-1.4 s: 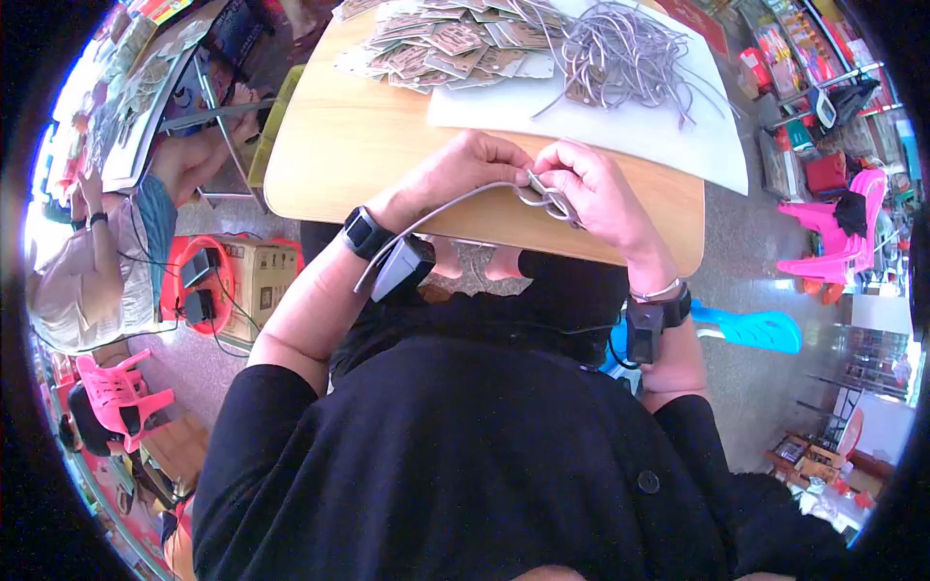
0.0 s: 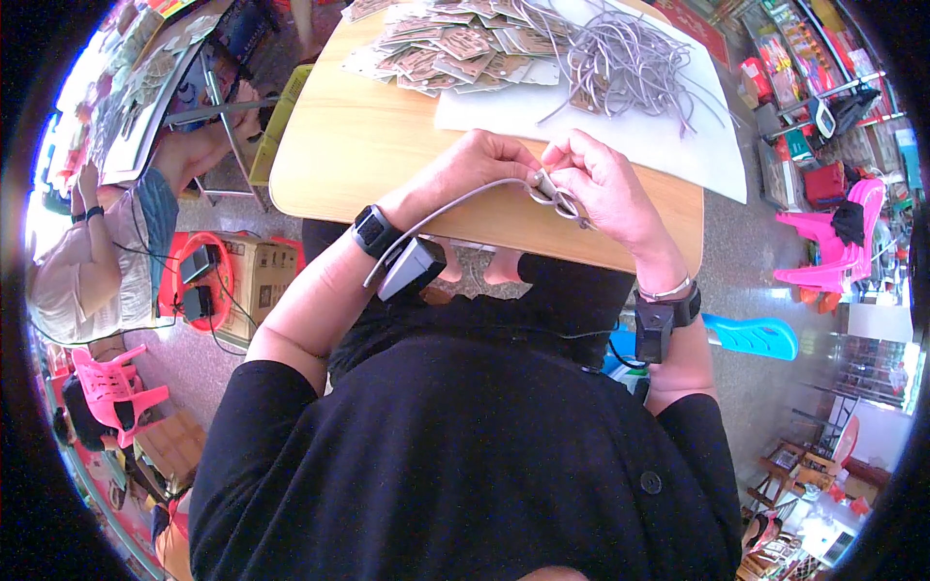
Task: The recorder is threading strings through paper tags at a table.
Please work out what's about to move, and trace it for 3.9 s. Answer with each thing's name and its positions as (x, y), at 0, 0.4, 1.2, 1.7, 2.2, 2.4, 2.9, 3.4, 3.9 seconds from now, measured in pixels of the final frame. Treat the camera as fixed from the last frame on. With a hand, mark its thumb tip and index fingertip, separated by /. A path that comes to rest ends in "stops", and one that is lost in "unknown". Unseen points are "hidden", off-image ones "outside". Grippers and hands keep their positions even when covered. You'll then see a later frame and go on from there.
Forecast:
brown paper tag: (558, 198) (557, 193) (556, 184) (547, 199) (568, 222) (565, 222) (566, 212) (561, 195) (544, 194)
grey string: (491, 183) (485, 182) (500, 154) (507, 126) (526, 136) (511, 124) (522, 131) (525, 130) (510, 123)
left hand: (535, 174)/(535, 180) (537, 171)/(538, 179) (532, 158)/(541, 163) (524, 129)/(533, 145) (505, 77)/(524, 88) (480, 57)/(497, 66) (518, 122)/(528, 129) (541, 149)/(559, 159) (535, 140)/(547, 150)
right hand: (555, 170)/(550, 166) (546, 167)/(549, 161) (577, 193)/(585, 186) (567, 216)/(573, 212) (583, 227)/(592, 233) (579, 231)/(588, 237) (582, 222)/(586, 221) (570, 218)/(580, 218) (581, 217)/(572, 213)

